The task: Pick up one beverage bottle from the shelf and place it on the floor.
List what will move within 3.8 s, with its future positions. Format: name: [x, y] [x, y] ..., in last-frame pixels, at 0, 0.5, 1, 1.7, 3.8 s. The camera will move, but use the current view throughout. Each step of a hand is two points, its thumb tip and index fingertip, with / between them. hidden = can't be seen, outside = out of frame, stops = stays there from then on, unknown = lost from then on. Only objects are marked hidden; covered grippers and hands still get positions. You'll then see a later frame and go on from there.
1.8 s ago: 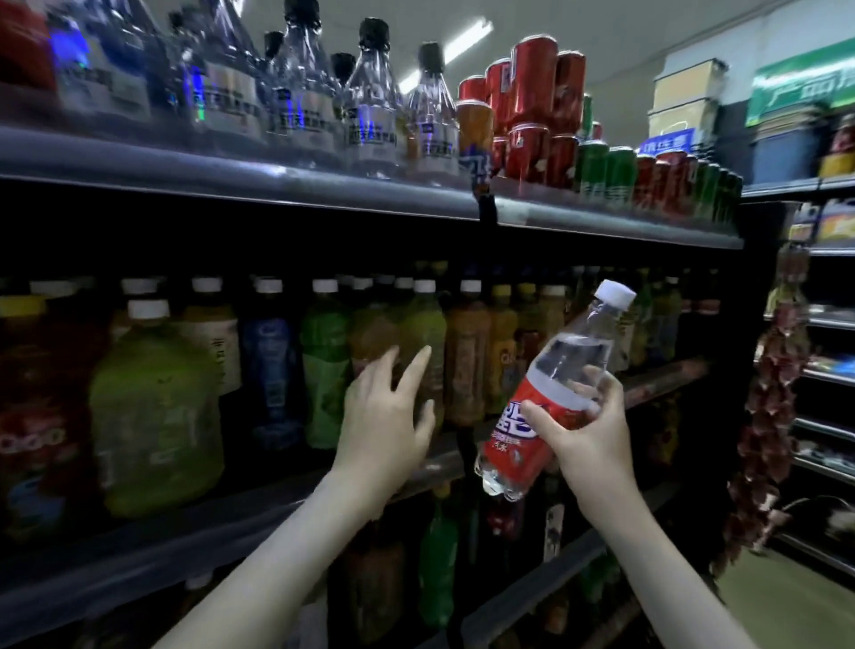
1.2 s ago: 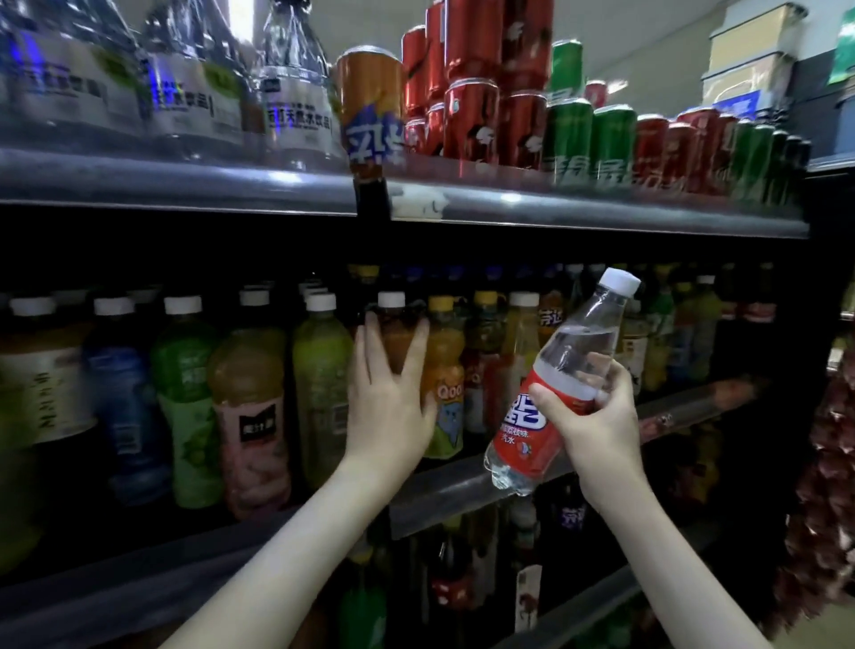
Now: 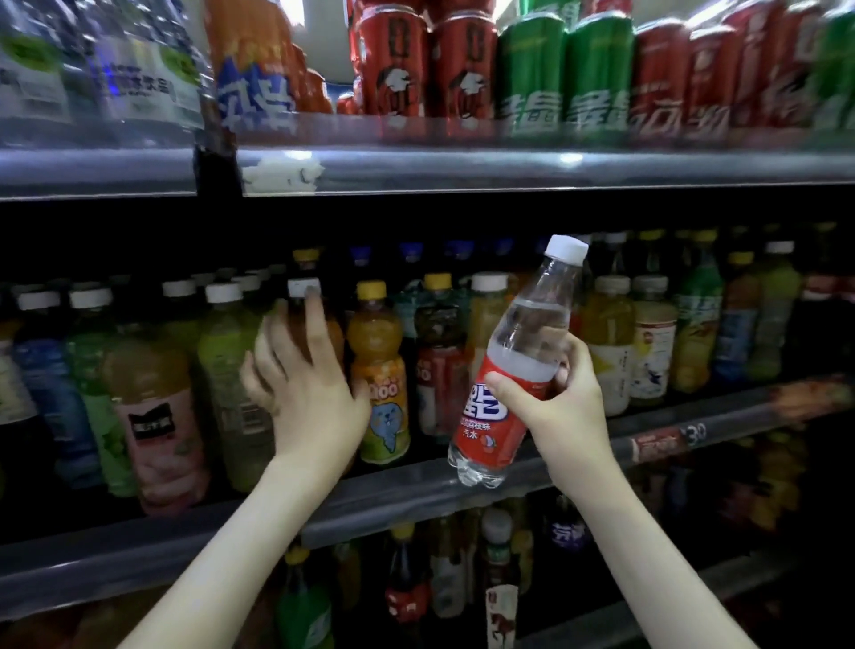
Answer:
clear soda bottle with red label: [516, 365] [736, 350] [766, 323] [600, 325] hidden
wide yellow drink bottle with plain white label: [609, 345] [609, 345] [608, 348] [580, 351] outside
left hand: [360, 371]/[311, 288] [637, 357]/[598, 286] [640, 355]/[600, 331] [616, 362]/[576, 332] outside
right hand: [488, 378]/[533, 328] [711, 361]/[747, 313] [739, 339]/[771, 300] [586, 349]/[616, 298] outside

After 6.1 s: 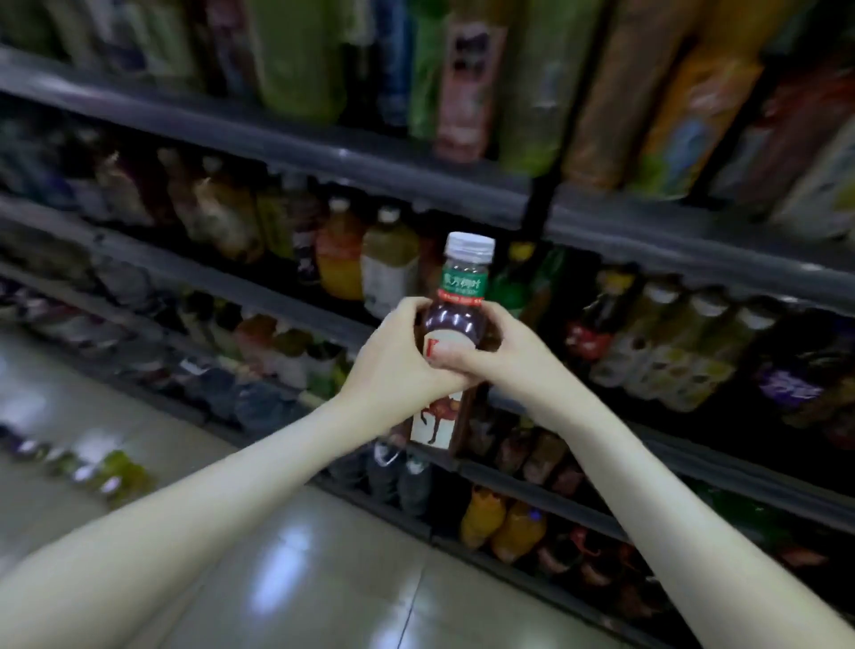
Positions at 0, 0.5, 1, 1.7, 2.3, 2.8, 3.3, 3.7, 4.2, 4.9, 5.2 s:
dark tea bottle with red horse label: [450, 345] [193, 378] outside outside outside outside outside outside outside outside outside
right hand: [426, 356]/[445, 307] [184, 376]/[208, 367] outside outside outside outside outside outside outside outside outside

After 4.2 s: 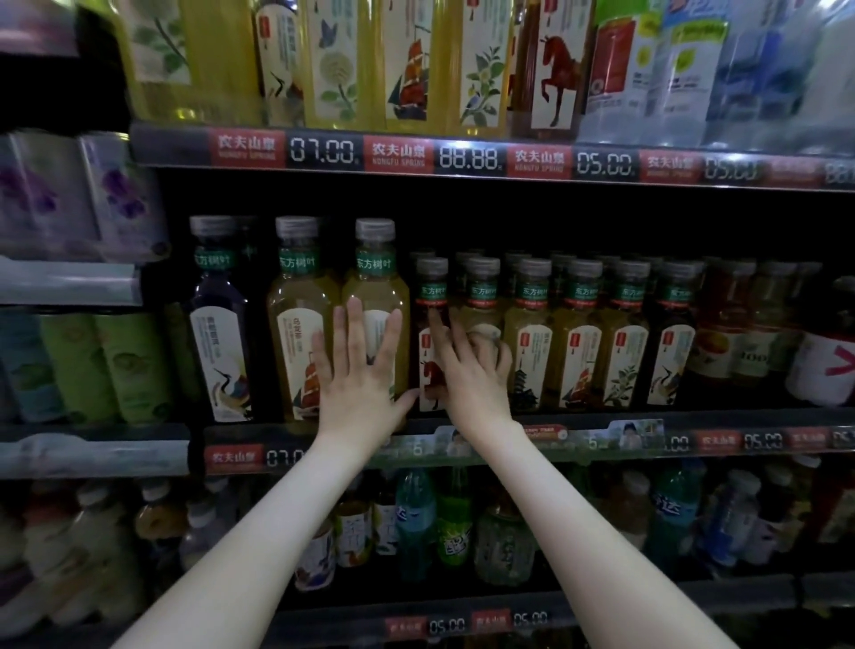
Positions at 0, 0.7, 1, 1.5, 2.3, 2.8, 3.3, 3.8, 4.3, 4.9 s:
red vitamin water bottle with white V label: [828, 348] [828, 348] [828, 348] [828, 348] outside outside outside [822, 552] [737, 535] [711, 515]
small clear bottle with blue and white label: [729, 519] [729, 519] [729, 519] [729, 519] [729, 519] [729, 519] [729, 519] [735, 514] [761, 548] [760, 543]
left hand: [415, 391]/[386, 305] [611, 483]/[607, 410] outside outside outside outside [784, 570]/[792, 506] [765, 525]/[719, 503] [789, 557]/[744, 529] [774, 553]/[753, 520]
right hand: [443, 380]/[439, 304] [664, 448]/[677, 389] outside outside outside outside outside [826, 571]/[826, 541] [743, 543]/[748, 516] [749, 554]/[753, 491]

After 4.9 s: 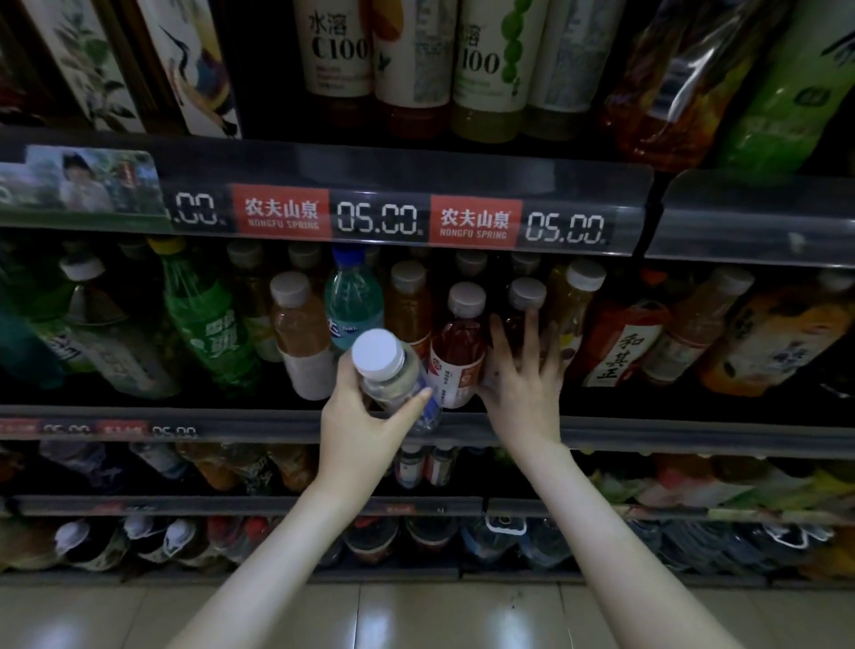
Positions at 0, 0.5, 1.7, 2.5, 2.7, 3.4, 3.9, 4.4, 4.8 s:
small clear bottle with blue and white label: [397, 381] [397, 387] [501, 502] [479, 457] [479, 457] [479, 457] [489, 445] stops
small clear bottle with pink and white label: hidden hidden [443, 457] [443, 457] [443, 457] [443, 457] [441, 450] [445, 457] [423, 498]
left hand: [427, 394]/[388, 351] [425, 397]/[383, 348] [464, 520]/[457, 482] [460, 524]/[460, 476] [495, 508]/[498, 460] [448, 512]/[446, 468] [456, 488]/[427, 460] [456, 473]/[428, 445] [422, 511]/[402, 489]
right hand: [478, 391]/[498, 319] [489, 386]/[506, 324] [470, 517]/[487, 495] [484, 509]/[512, 471] [510, 501]/[535, 453] [474, 488]/[497, 460] [469, 463]/[493, 451] [473, 475]/[488, 457] [474, 474]/[488, 456]

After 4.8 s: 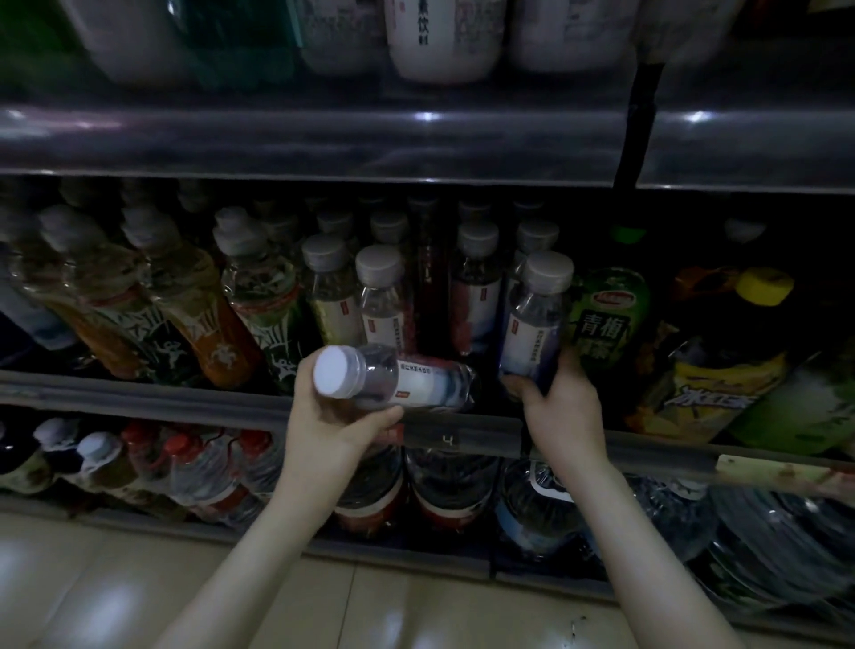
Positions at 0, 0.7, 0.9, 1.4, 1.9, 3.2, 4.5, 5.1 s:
small clear bottle with blue and white label: [534, 325] [537, 325] [532, 329] [555, 242] outside hidden hidden hidden
small clear bottle with pink and white label: [397, 379] [479, 315] [471, 327] hidden hidden hidden hidden hidden
slim yellow juice bottle with passion fruit label: [688, 27] [688, 27] [688, 27] [688, 27] [688, 27] outside hidden hidden
left hand: [398, 410]/[354, 354] [493, 334]/[444, 276] [475, 370]/[432, 311] outside outside unknown
right hand: [508, 375]/[536, 350] [506, 378]/[541, 345] [493, 395]/[551, 350] [579, 44]/outside unknown

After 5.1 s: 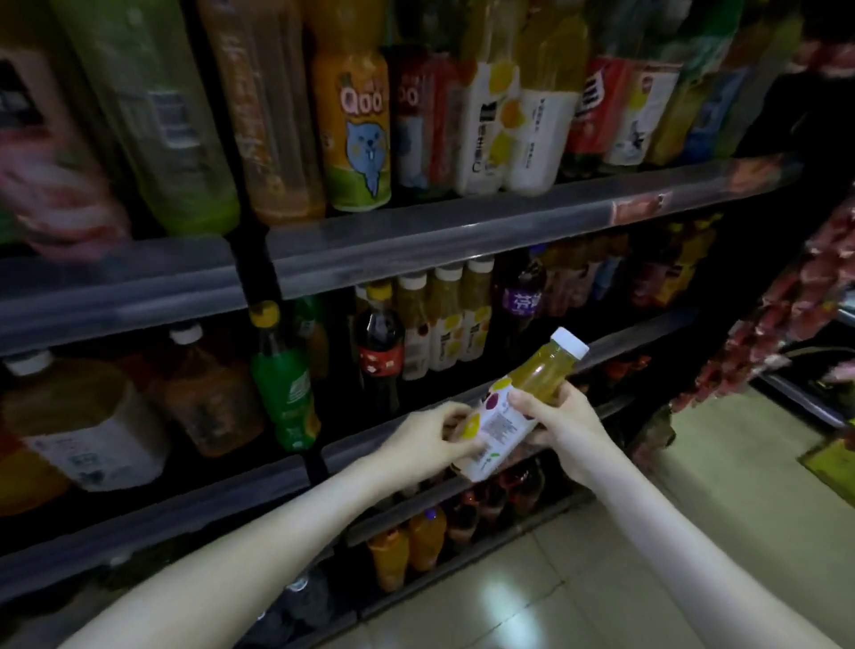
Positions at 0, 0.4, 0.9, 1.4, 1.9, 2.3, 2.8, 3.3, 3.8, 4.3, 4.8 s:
slim yellow juice bottle with passion fruit label: [516, 407] [520, 349] [452, 348] [419, 351] [430, 347] [439, 343] [439, 343] hidden hidden hidden hidden
cola bottle with yellow cap: [379, 348] [379, 348] [381, 348] [385, 367] [452, 357] [612, 309] [800, 160] outside [813, 70] [774, 69] [767, 69]
light green drink bottle with white cap: [764, 76] [764, 76] [764, 76] [764, 76] [764, 76] [764, 76] [764, 76] [764, 76] [764, 76] [799, 71] [816, 74]
left hand: [488, 440]/[476, 407] [514, 397]/[479, 370] [410, 367]/[360, 348] [422, 374]/[368, 342] [492, 363]/[439, 313] [668, 297]/[619, 256] [792, 236]/[776, 188] [845, 91]/[839, 44] [774, 87]/[800, 5] [804, 83]/[852, 5] [823, 84]/[853, 22]
right hand: [507, 391]/[511, 384] [501, 365]/[497, 346] [451, 373]/[447, 354] [418, 362]/[416, 325] [473, 368]/[459, 316] [609, 342]/[614, 288] [803, 187]/[797, 157] outside [794, 87]/[832, 54] [769, 100]/[814, 55] [756, 120]/[801, 73]

